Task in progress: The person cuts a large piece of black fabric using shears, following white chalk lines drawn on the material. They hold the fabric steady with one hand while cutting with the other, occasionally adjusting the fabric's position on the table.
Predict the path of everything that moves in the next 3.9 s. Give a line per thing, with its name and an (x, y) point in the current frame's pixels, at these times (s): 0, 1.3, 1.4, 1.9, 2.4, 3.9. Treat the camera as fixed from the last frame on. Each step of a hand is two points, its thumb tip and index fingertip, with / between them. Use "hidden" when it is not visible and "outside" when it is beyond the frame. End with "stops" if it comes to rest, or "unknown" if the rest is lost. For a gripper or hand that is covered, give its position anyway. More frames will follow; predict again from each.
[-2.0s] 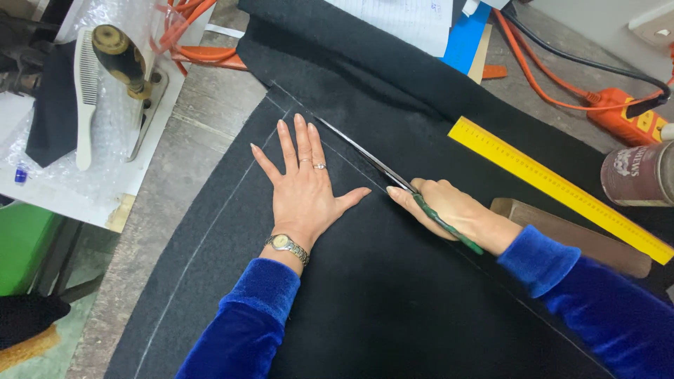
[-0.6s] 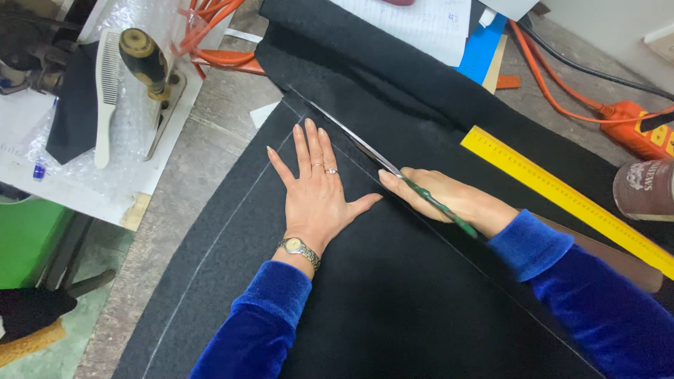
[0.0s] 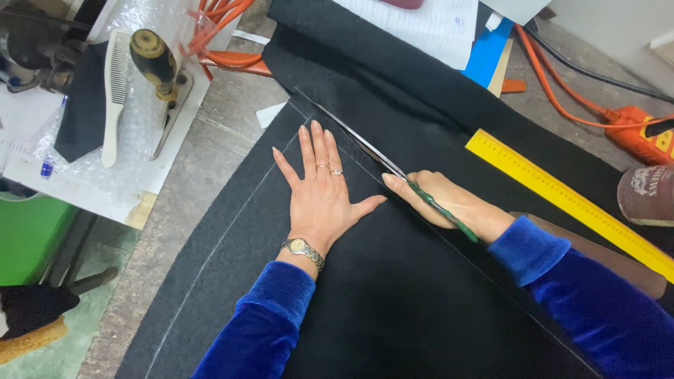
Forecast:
green-handled tailor's shears: (402, 177) (402, 166) (402, 165) (401, 165) (396, 158) (378, 145)
chalk-marked black fabric panel: (369, 295) (358, 262) (358, 262) (359, 256) (357, 255) (349, 256)
left hand: (382, 202)/(329, 132) (312, 113)/(278, 87) (301, 96)/(279, 85) (309, 88)/(290, 110) (306, 104)/(300, 116) (305, 102)/(300, 113)
right hand: (386, 176)/(414, 208) (392, 169)/(395, 173) (399, 172)/(398, 184) (395, 167)/(395, 186) (391, 158)/(397, 186) (363, 146)/(370, 146)

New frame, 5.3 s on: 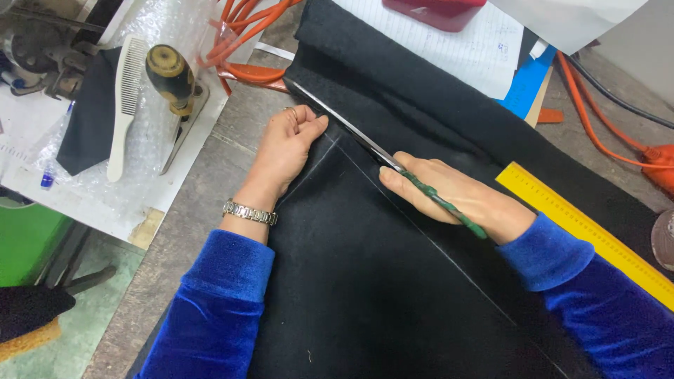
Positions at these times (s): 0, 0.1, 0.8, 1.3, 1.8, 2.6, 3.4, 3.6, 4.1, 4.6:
green-handled tailor's shears: (398, 167) (399, 167) (401, 167) (400, 167) (403, 167) (438, 158) (440, 141) (451, 147) (502, 339) outside
chalk-marked black fabric panel: (369, 295) (368, 295) (368, 295) (369, 295) (370, 295) (373, 293) (373, 294) (375, 294) (362, 309) (364, 297)
left hand: (325, 120)/(321, 130) (327, 121)/(322, 130) (327, 124)/(322, 132) (326, 128)/(321, 132) (324, 130)/(322, 132) (332, 137)/(322, 112) (329, 141)/(322, 96) (335, 136)/(317, 105) (358, 186)/(372, 167) (341, 228)/(325, 171)
right hand: (381, 165)/(398, 192) (383, 166)/(402, 190) (385, 160)/(405, 193) (389, 165)/(404, 195) (387, 160)/(411, 193) (422, 199)/(472, 170) (431, 165)/(482, 149) (440, 178)/(493, 164) (492, 371)/(519, 369) outside

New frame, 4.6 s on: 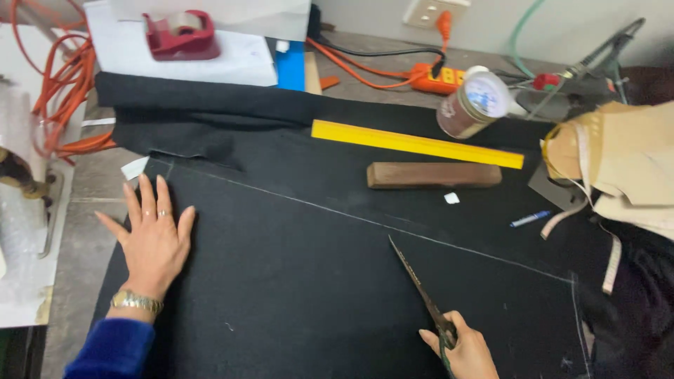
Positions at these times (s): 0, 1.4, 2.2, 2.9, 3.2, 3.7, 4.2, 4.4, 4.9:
green-handled tailor's shears: (434, 312) (608, 269) (584, 237) stops
left hand: (192, 211)/(160, 178) (375, 314)/(350, 285) (376, 317)/(353, 287) (357, 307)/(342, 283) (285, 213)/(277, 202) (301, 163)/(294, 143) (315, 177)/(309, 151) (331, 220)/(330, 193) (401, 256)/(402, 223)
right hand: (421, 332)/(441, 338) (602, 294)/(612, 282) (575, 238)/(582, 221) (498, 240)/(494, 226) (523, 239)/(518, 232) (517, 236)/(517, 219) (518, 226)/(521, 211) (501, 239)/(509, 220) (450, 269)/(465, 240)

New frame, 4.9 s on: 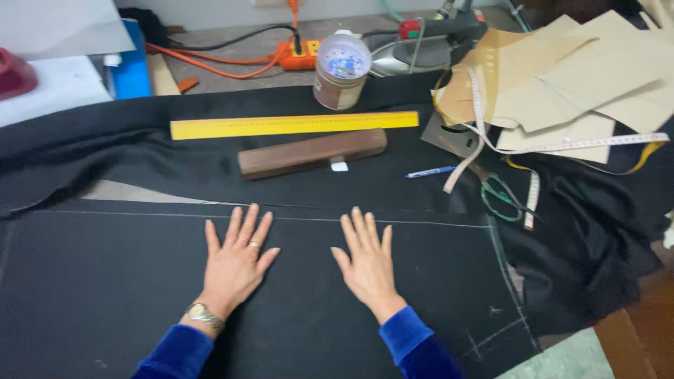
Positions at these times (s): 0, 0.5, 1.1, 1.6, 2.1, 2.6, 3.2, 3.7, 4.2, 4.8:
green-handled tailor's shears: (489, 184) (489, 184) (489, 184) (489, 184) (489, 184) (489, 184) (485, 165) (506, 162) (555, 197) outside
large black fabric remnant: (374, 187) (374, 187) (412, 191) (422, 176) (414, 183) stops
white and yellow measuring tape: (497, 149) (497, 149) (497, 149) (497, 149) (497, 149) (497, 149) (497, 149) (497, 149) (521, 193) (529, 212)
left hand: (277, 249)/(271, 215) (294, 257)/(282, 225) (401, 198)/(394, 179) (406, 186)/(397, 166) (435, 311)/(428, 276) (391, 358)/(370, 329) outside/(324, 375) outside outside outside
right hand: (335, 250)/(343, 217) (517, 264)/(521, 246) (546, 242)/(546, 221) (538, 211)/(545, 195) (513, 282)/(518, 251) (505, 204)/(498, 191) (497, 189)/(497, 173) (530, 176)/(536, 173) (596, 217)/(595, 211) (640, 243)/(632, 227)

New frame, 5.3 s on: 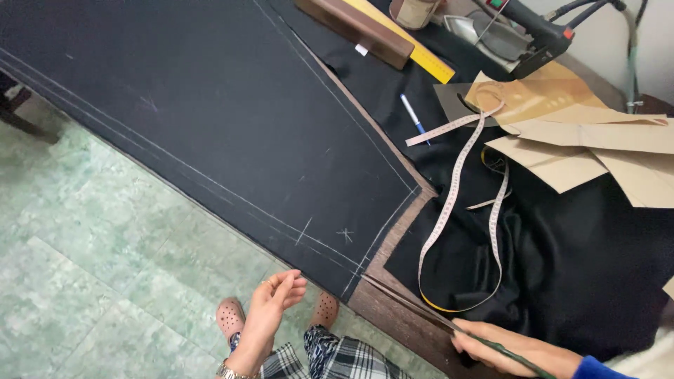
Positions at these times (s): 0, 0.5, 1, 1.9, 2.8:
green-handled tailor's shears: (448, 323) (427, 309) (404, 303) (434, 313) (404, 300)
left hand: (289, 275)/(300, 274) (302, 285)/(314, 287) (339, 279)/(353, 299) (347, 273)/(325, 296) (349, 277)/(351, 288)
right hand: (465, 346)/(450, 324) (432, 315)/(426, 328) (411, 309)/(400, 310) (442, 324)/(428, 305) (402, 309)/(395, 292)

